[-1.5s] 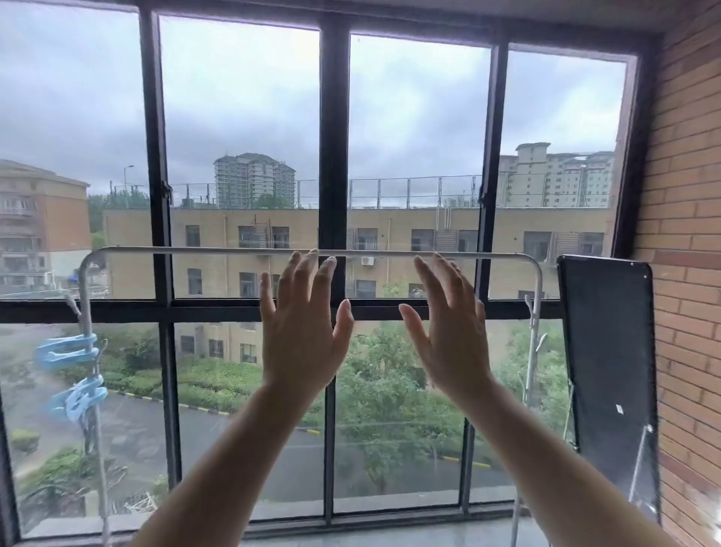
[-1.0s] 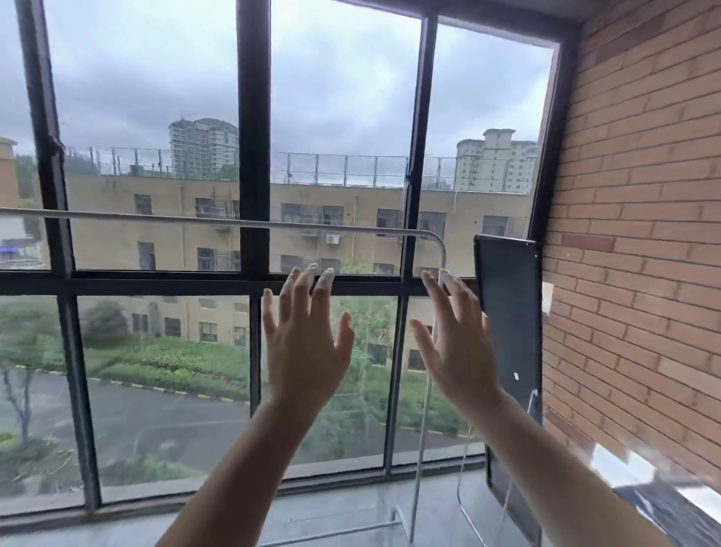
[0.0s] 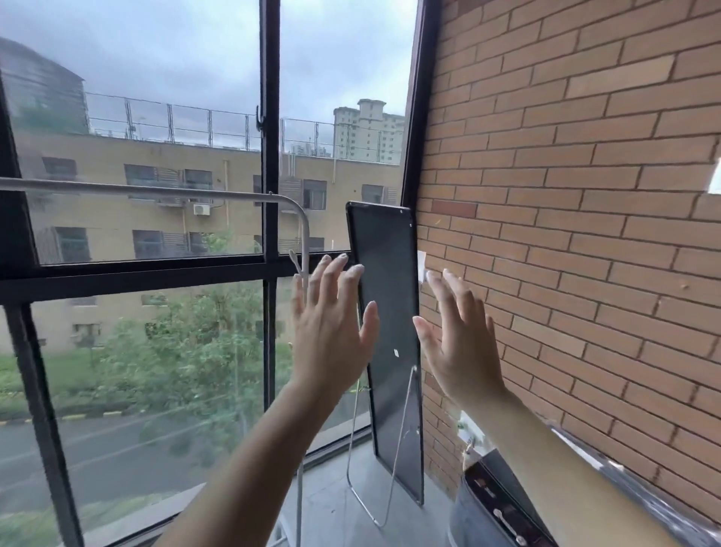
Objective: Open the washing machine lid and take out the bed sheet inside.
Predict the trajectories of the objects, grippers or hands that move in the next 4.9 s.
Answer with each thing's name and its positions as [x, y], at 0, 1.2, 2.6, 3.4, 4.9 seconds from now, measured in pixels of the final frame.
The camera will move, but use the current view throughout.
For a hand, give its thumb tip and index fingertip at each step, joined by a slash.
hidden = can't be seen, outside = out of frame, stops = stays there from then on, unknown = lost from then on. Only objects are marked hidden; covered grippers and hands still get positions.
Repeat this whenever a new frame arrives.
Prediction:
dark washing machine lid: [636, 500] [636, 500] [609, 484] [654, 441] [679, 431]
left hand: [370, 302]/[357, 272] [548, 383]/[538, 370] [555, 500]/[569, 479] [621, 393]/[626, 381] [590, 402]/[594, 382]
right hand: [419, 315]/[432, 275] [596, 408]/[602, 386] [587, 493]/[585, 493] [653, 399]/[648, 399] [663, 403]/[649, 389]

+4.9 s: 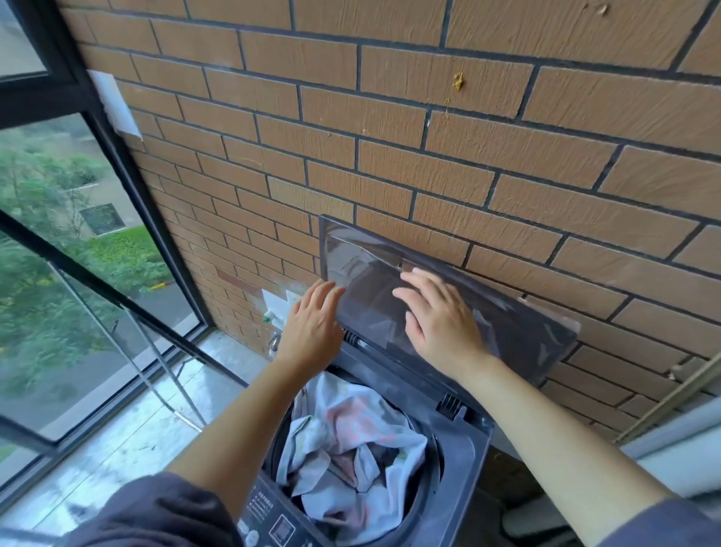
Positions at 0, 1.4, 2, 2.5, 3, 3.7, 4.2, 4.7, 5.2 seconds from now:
gray floral bed sheet: [351, 453] [337, 439] [344, 438] [348, 417] [345, 380] [294, 389] [295, 407] [357, 403] [350, 386]
left hand: [333, 324]/[339, 288] [326, 436]/[331, 400] [328, 352]/[334, 354] [323, 371]/[321, 357] [357, 361]/[354, 355] [230, 245]/[230, 246] [266, 242]/[275, 234] [253, 351]/[210, 264] [243, 220]/[249, 204]
right hand: [415, 311]/[400, 291] [352, 391]/[338, 391] [325, 418]/[327, 394] [354, 369]/[356, 369] [343, 299]/[343, 297] [354, 359]/[348, 343] [279, 398]/[300, 382] [319, 315]/[315, 305] [299, 288]/[298, 188]

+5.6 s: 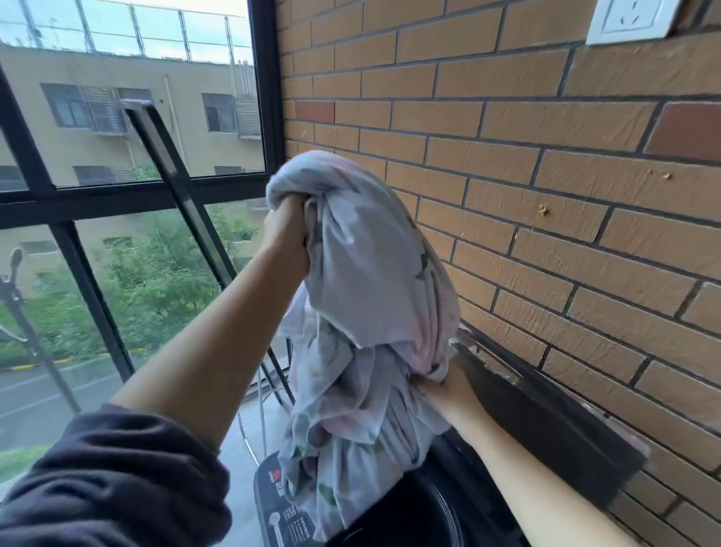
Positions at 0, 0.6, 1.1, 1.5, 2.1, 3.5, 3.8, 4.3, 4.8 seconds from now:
gray floral bed sheet: [366, 333] [236, 308] outside outside outside outside outside outside outside
left hand: [313, 183]/[325, 195] outside/[21, 214] outside outside unknown
right hand: [410, 386]/[410, 370] [284, 246]/[270, 245] outside outside outside outside outside outside outside

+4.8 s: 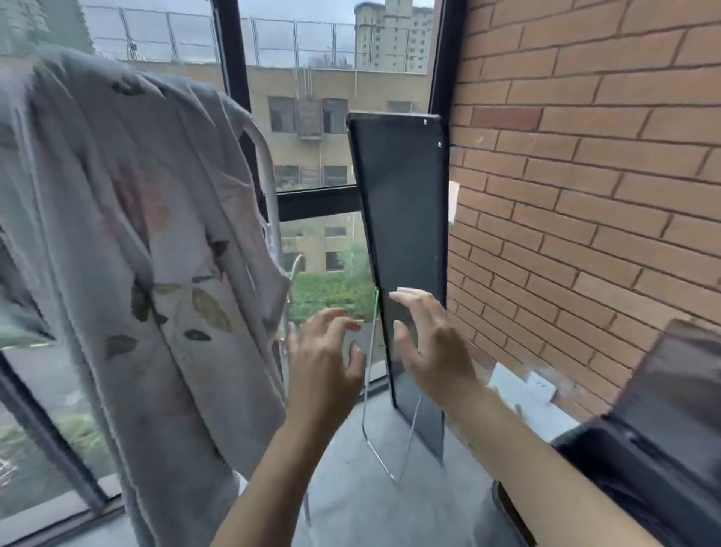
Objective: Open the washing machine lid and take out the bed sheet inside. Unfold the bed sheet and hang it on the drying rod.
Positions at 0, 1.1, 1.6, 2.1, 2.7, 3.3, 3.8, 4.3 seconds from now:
dark washing machine lid: [676, 412] outside outside outside outside outside outside outside
left hand: [353, 347]/[358, 330] outside outside [693, 494]/[708, 504] outside outside/[616, 540] [544, 534]/[550, 516] [310, 455]/[323, 443]
right hand: [400, 320]/[391, 295] outside outside outside outside outside [582, 518]/[569, 509] [372, 433]/[364, 432]

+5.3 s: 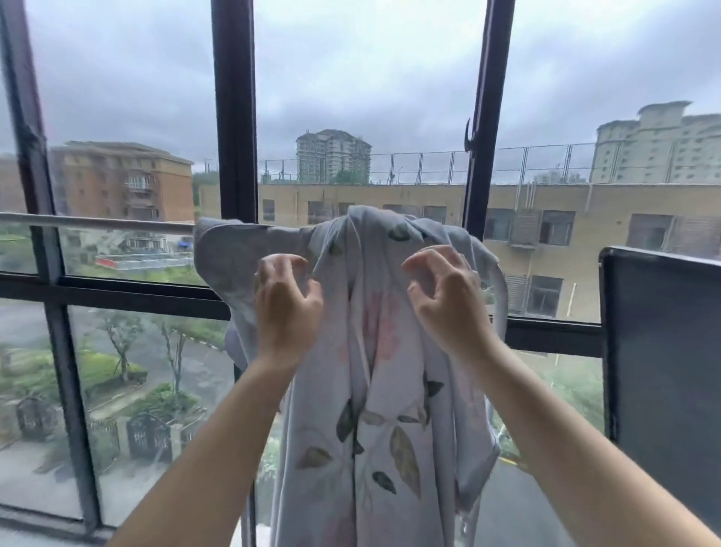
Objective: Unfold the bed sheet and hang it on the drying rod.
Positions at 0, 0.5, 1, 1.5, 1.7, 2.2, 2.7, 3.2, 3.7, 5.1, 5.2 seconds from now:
gray floral bed sheet: [372, 378] [377, 350] [391, 341] [409, 353] [415, 367] [407, 361] [379, 356] [405, 357] [404, 350] [381, 338] [378, 335]
left hand: [311, 280]/[304, 263] [241, 262]/[229, 268] [286, 219]/[277, 236] [302, 232]/[303, 232] [317, 241]/[309, 253] [301, 232]/[310, 252] [309, 207]/[302, 218] [394, 232]/[388, 215] [397, 223]/[400, 197] [385, 206]/[390, 213] [351, 203]/[348, 215]
right hand: [410, 282]/[403, 268] [324, 227]/[341, 207] [345, 216]/[349, 222] [343, 219]/[347, 217] [350, 222]/[360, 211] [373, 218]/[388, 215] [397, 221]/[408, 233] [465, 246]/[474, 254] [420, 200]/[410, 212] [460, 229]/[453, 247] [462, 227]/[451, 240]

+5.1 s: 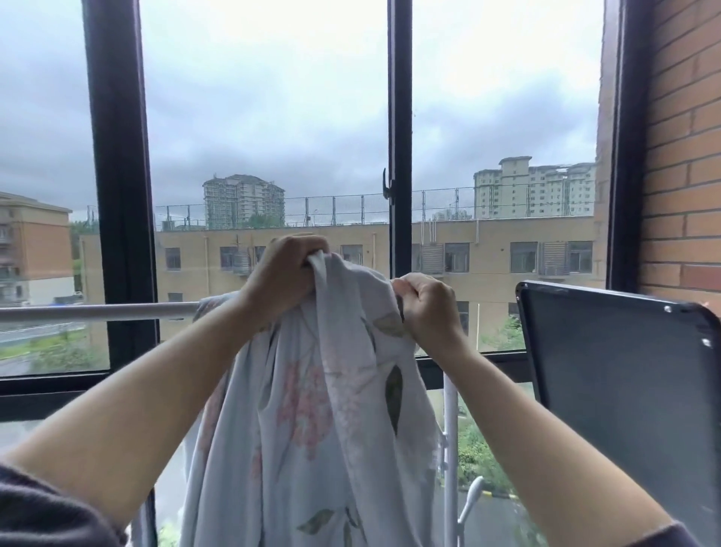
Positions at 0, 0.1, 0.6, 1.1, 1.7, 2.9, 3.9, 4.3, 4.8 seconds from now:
gray floral bed sheet: [321, 406] [317, 404] [299, 416] [317, 419] [347, 396] [307, 402] [279, 451] [268, 454] [274, 400]
left hand: [317, 263]/[323, 271] [275, 261]/[274, 277] [227, 287]/[233, 296] [260, 246]/[295, 244] [389, 257]/[384, 266] [253, 260]/[241, 277] [243, 269]/[233, 256] [216, 268]/[227, 270] [143, 274]/[149, 285]
right hand: [401, 282]/[395, 301] [402, 279]/[392, 293] [349, 271]/[361, 300] [414, 284]/[433, 314] [423, 222]/[425, 252] [317, 262]/[316, 278] [190, 475]/[218, 443] [228, 338]/[238, 353] [309, 273]/[309, 280]

